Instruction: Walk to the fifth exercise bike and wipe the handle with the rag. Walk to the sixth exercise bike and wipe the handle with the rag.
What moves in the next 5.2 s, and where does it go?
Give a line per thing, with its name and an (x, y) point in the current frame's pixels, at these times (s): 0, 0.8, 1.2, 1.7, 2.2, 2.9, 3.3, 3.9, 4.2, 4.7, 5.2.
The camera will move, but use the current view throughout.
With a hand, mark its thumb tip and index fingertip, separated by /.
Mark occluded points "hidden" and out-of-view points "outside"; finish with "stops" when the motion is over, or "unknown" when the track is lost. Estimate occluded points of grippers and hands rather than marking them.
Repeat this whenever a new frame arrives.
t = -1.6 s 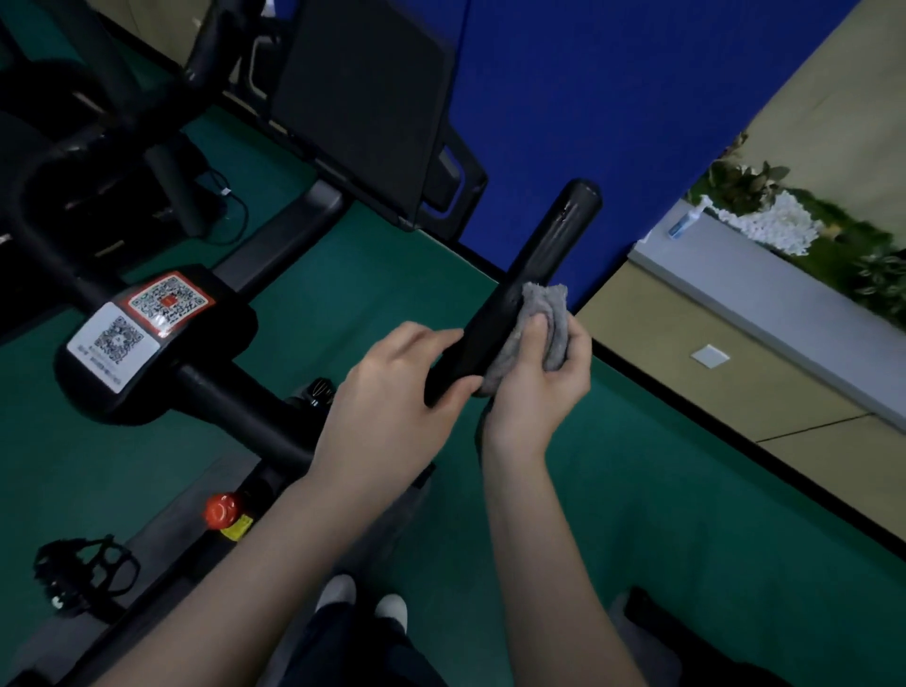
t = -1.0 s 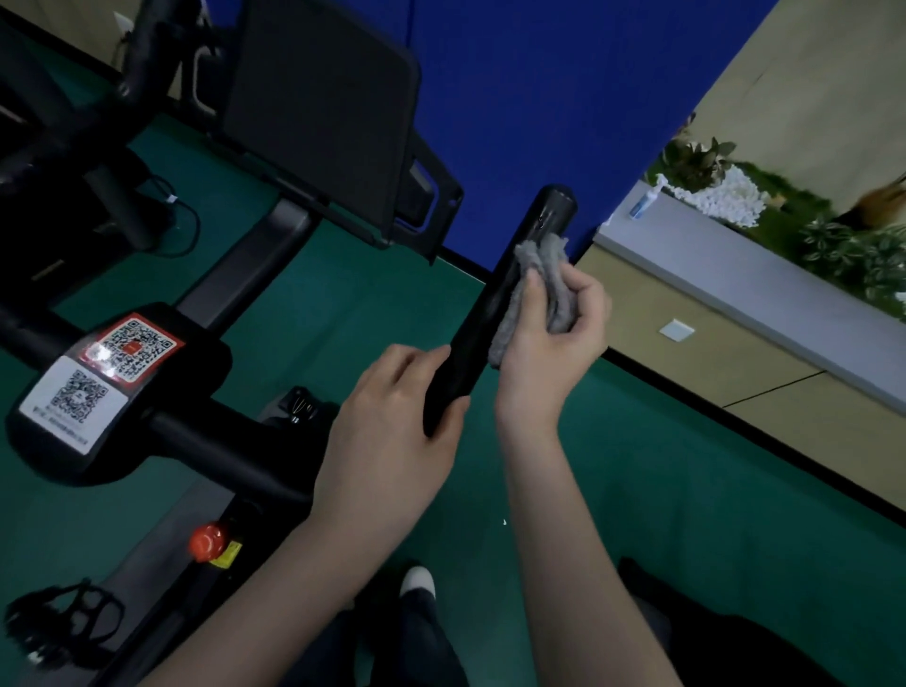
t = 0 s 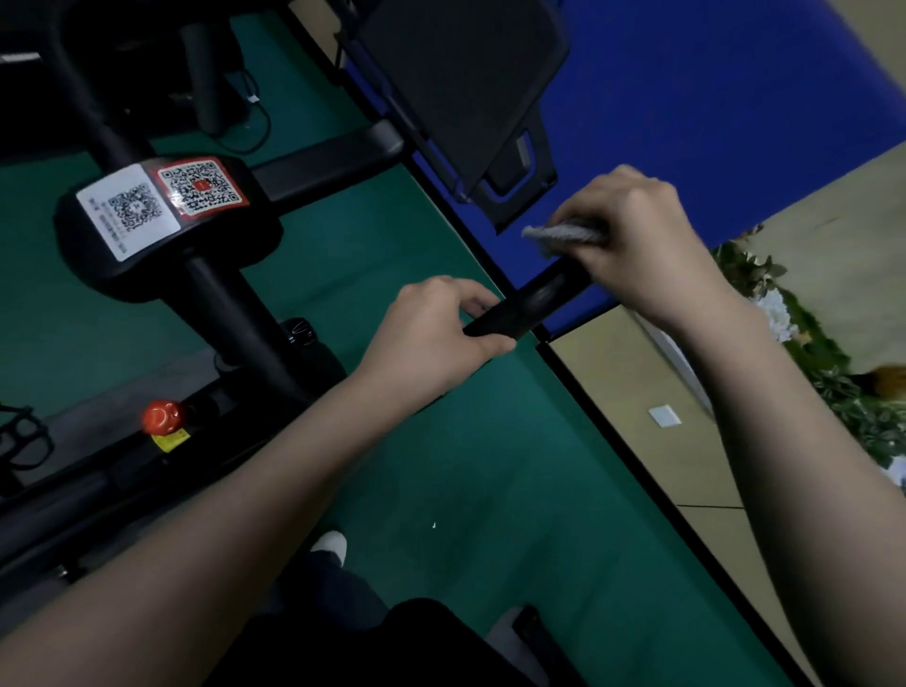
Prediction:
gray rag: (566, 234) (591, 230) (615, 206) (663, 248) (579, 302) (513, 366) (571, 405) (708, 578) outside outside (782, 461)
left hand: (512, 337)/(509, 309) (512, 341)/(508, 311) (513, 344)/(507, 310) (514, 344)/(515, 313) (513, 343)/(508, 308) (512, 339)/(508, 305) (543, 349)/(534, 291) (627, 488)/(634, 436) (615, 562)/(618, 509) (613, 549)/(611, 498) (666, 404)/(655, 367)
right hand: (549, 234)/(551, 227) (550, 243)/(546, 243) (593, 173)/(591, 193) (697, 250)/(686, 237) (597, 273)/(594, 258) (534, 335)/(520, 326) (590, 391)/(584, 377) (734, 571)/(724, 553) outside/(785, 676) outside/(808, 682) (791, 452)/(786, 444)

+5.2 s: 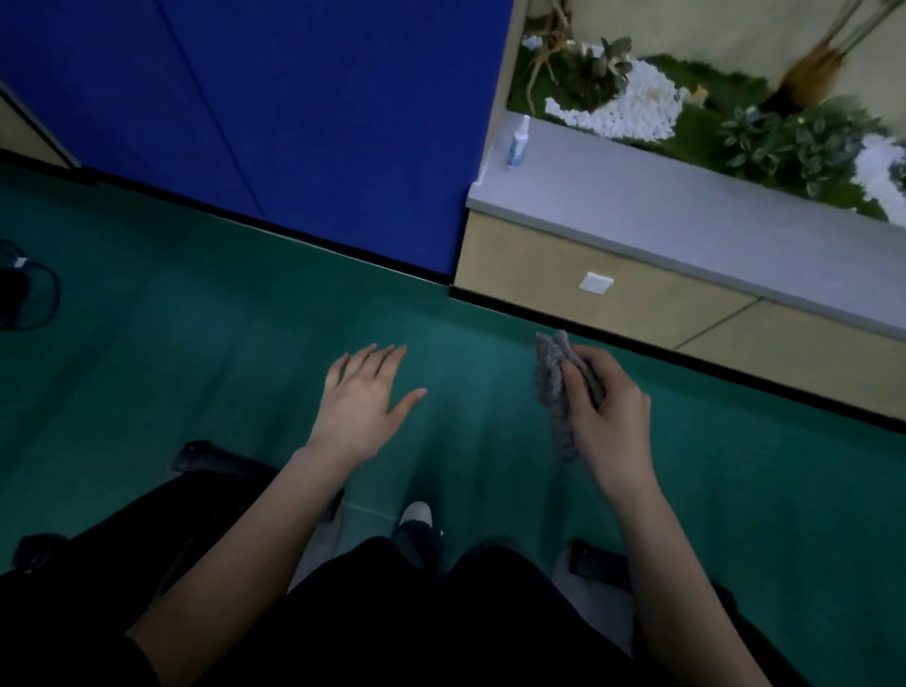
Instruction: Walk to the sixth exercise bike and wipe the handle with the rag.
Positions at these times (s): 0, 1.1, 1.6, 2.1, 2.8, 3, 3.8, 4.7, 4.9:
gray rag: (561, 385) (383, 114) (242, 55) outside outside outside outside outside outside
left hand: (420, 387)/(398, 342) (299, 202)/(260, 199) (169, 136)/(133, 138) (58, 110)/(25, 128) outside outside outside outside outside
right hand: (565, 368)/(556, 359) (373, 100)/(369, 103) (228, 40)/(226, 45) outside outside outside outside outside outside

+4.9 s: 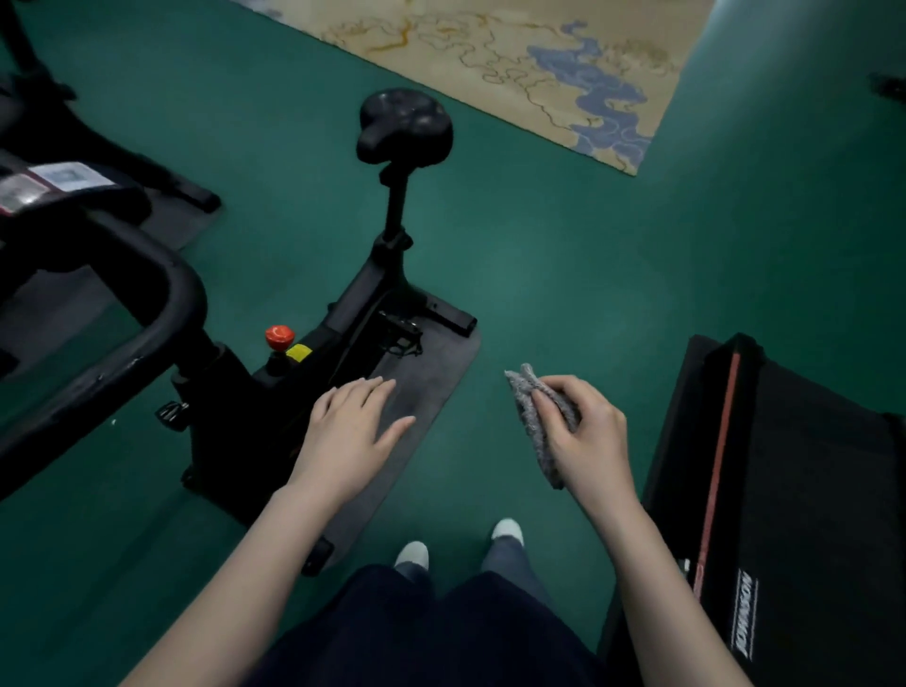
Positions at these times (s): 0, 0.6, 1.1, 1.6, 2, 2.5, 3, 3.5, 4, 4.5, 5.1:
gray rag: (537, 414) (523, 256) (407, 247) (196, 257) outside outside outside outside outside outside outside
left hand: (409, 414)/(390, 374) (414, 342)/(370, 329) (339, 409)/(279, 422) (179, 489)/(93, 535) (58, 525)/outside outside outside outside outside outside outside
right hand: (536, 396)/(530, 392) (512, 246)/(509, 241) (395, 236)/(390, 236) (175, 248)/(164, 251) outside outside outside outside outside outside outside

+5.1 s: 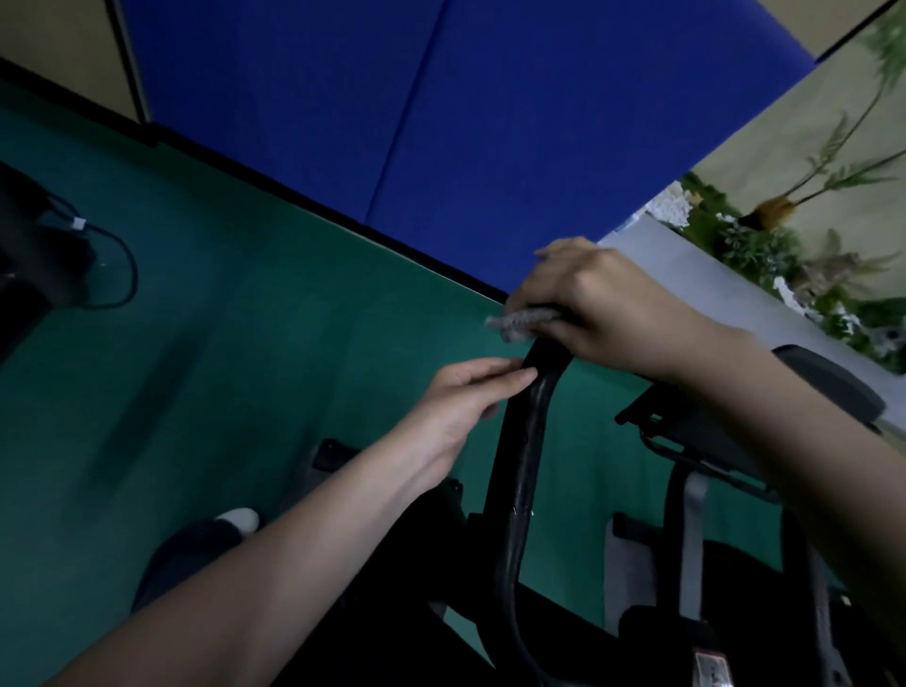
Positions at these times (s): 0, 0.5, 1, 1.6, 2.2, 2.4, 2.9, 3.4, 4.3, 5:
gray rag: (524, 322) (535, 299) (610, 251) (593, 319) (570, 364) (561, 374) (544, 439) (552, 396) (550, 449) (532, 465)
left hand: (536, 375)/(539, 367) (536, 376)/(539, 369) (534, 378)/(542, 369) (531, 378)/(535, 371) (527, 380)/(532, 373) (517, 360)/(526, 369) (573, 320)/(571, 299) (577, 321)/(575, 299) (567, 385)/(565, 379) (575, 374)/(550, 377)
right hand: (520, 315)/(510, 313) (531, 298)/(524, 296) (625, 238)/(610, 228) (603, 294)/(579, 276) (583, 330)/(557, 317) (581, 347)/(553, 338) (554, 425)/(550, 421) (548, 389)/(553, 378) (557, 425)/(543, 424) (526, 479)/(538, 459)

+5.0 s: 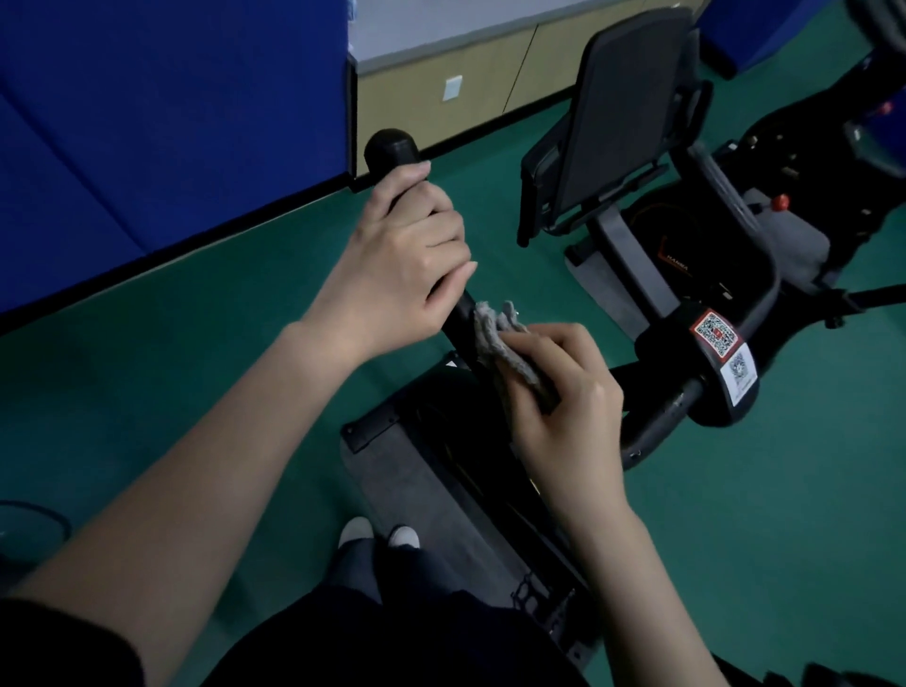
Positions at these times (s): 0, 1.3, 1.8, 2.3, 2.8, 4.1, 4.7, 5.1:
gray rag: (501, 347) (526, 402) (471, 397) (419, 392) (395, 349) (568, 453) (548, 367) (548, 380)
left hand: (461, 245)/(445, 263) (447, 265)/(446, 259) (436, 256)/(447, 258) (437, 253)/(447, 257) (444, 255)/(452, 256) (497, 343)/(499, 327) (498, 343)/(500, 326) (510, 345)/(497, 328)
right hand: (508, 360)/(501, 338) (526, 409)/(540, 411) unknown

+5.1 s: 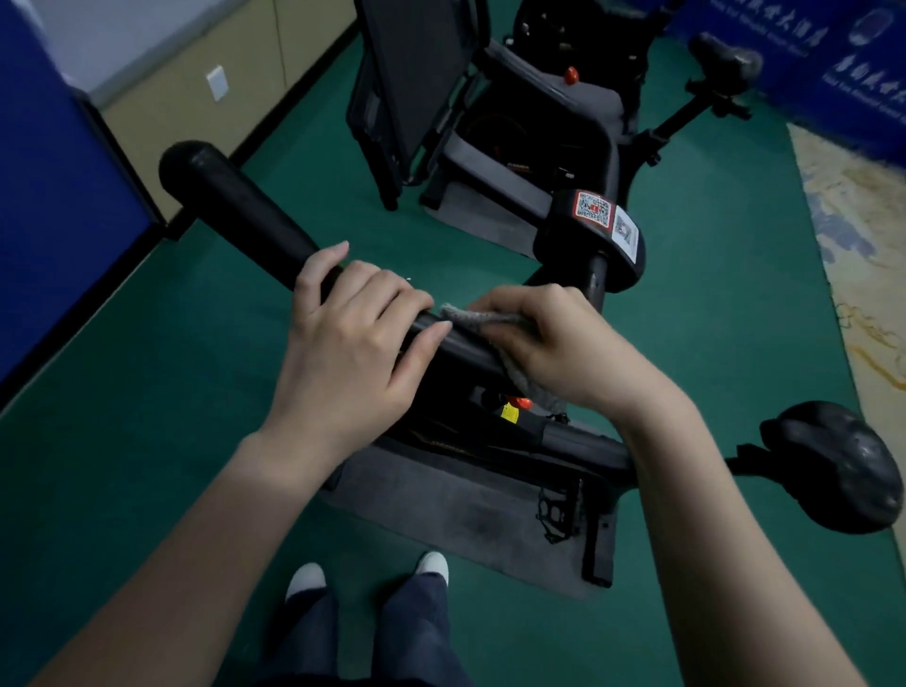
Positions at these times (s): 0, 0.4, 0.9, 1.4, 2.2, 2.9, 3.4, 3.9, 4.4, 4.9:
gray rag: (486, 324) (523, 338) (561, 317) (599, 295) (610, 320) (531, 419) (476, 434) (509, 438) (570, 295) (549, 291)
left hand: (436, 311)/(414, 302) (491, 327)/(462, 322) (490, 323)/(470, 332) (487, 323)/(470, 332) (486, 320)/(466, 334) (491, 321)/(472, 331) (497, 333)/(476, 325) (501, 332)/(484, 323) (489, 312)/(472, 331) (485, 312)/(469, 330)
right hand: (483, 323)/(459, 325) (555, 330)/(518, 327) (594, 334)/(574, 316) (612, 310)/(610, 291) (607, 324)/(616, 310) (535, 404)/(534, 380) (479, 406)/(481, 387) (513, 399)/(504, 387) (598, 313)/(575, 288) (560, 273)/(529, 283)

